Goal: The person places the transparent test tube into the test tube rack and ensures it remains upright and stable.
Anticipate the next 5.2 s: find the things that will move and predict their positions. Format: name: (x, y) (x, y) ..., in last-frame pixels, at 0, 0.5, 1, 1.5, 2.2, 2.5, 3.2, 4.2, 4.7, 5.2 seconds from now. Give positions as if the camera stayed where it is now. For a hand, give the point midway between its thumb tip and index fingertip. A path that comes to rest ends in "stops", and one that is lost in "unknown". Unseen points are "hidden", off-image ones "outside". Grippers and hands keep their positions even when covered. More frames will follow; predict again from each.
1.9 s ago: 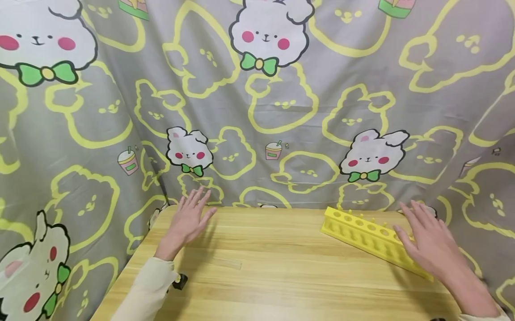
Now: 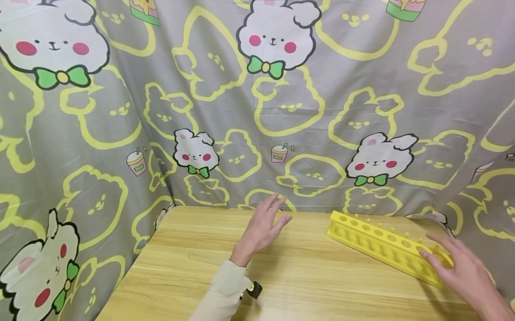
left hand: (289, 208) (301, 211) (311, 214) (320, 217) (335, 221) (340, 221) (349, 224) (353, 226) stops
right hand: (429, 243) (427, 250) (428, 255) stops

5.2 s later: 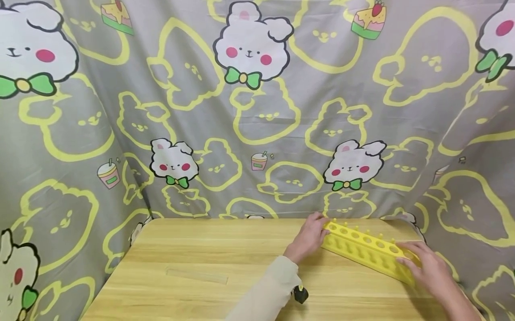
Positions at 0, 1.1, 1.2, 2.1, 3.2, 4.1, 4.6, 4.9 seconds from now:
yellow test tube rack: (366, 251) (364, 250) (363, 250) (353, 249) (339, 245) (331, 243) (325, 242) (322, 242)
left hand: (332, 227) (330, 227) (329, 228) (319, 228) (307, 230) (298, 230) (293, 231) (290, 231)
right hand: (399, 256) (398, 255) (396, 255) (385, 251) (369, 245) (360, 243) (353, 241) (350, 241)

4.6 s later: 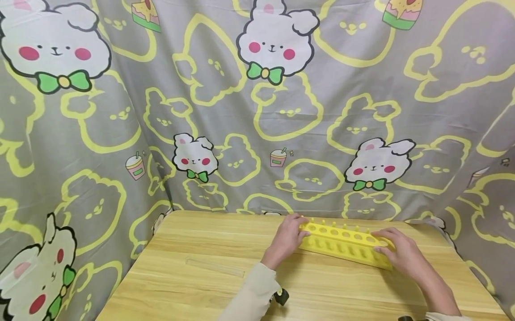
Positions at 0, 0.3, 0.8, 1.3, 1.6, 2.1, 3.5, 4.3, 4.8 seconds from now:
yellow test tube rack: (344, 243) (342, 243) (336, 242) (328, 241) (325, 241) (316, 241) (298, 240) stops
left hand: (311, 230) (308, 230) (303, 230) (296, 231) (292, 231) (284, 231) (269, 232) stops
right hand: (376, 244) (372, 243) (367, 242) (359, 241) (355, 241) (346, 240) (329, 236) stops

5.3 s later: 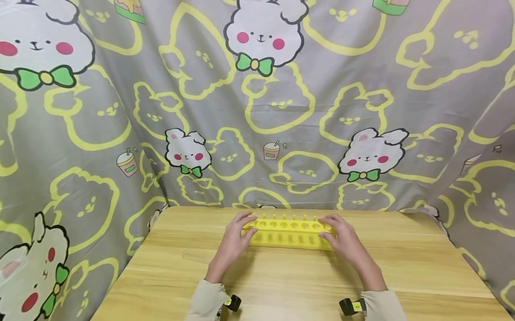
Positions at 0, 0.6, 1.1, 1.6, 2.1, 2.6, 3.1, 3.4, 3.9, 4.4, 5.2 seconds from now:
transparent test tube: (208, 260) (208, 260) (208, 260) (208, 260) (208, 260) (209, 261) (210, 260) (210, 260) (212, 261) (215, 255) (220, 243)
left hand: (257, 225) (244, 234) (238, 248) (231, 259) (227, 269) (227, 269) (227, 269) (228, 269) (230, 263) (233, 254) (234, 239)

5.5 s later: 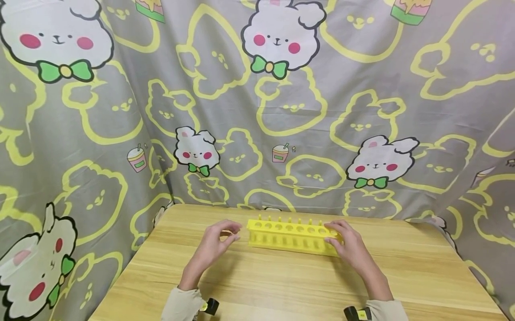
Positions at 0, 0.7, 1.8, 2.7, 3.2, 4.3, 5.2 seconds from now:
transparent test tube: (228, 239) (228, 235) (231, 226) (234, 217) (238, 212) (242, 205) (248, 204)
left hand: (240, 234) (236, 228) (234, 215) (234, 202) (235, 196) (240, 189) (247, 189)

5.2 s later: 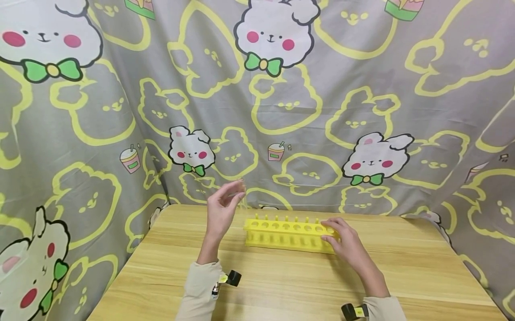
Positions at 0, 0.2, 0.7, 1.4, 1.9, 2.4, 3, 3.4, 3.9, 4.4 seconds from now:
transparent test tube: (244, 204) (245, 204) (248, 204) (254, 204) (257, 204) (260, 203) (262, 204) (264, 204) stops
left hand: (243, 189) (243, 189) (248, 188) (253, 189) (256, 189) (259, 190) (262, 190) (265, 190) stops

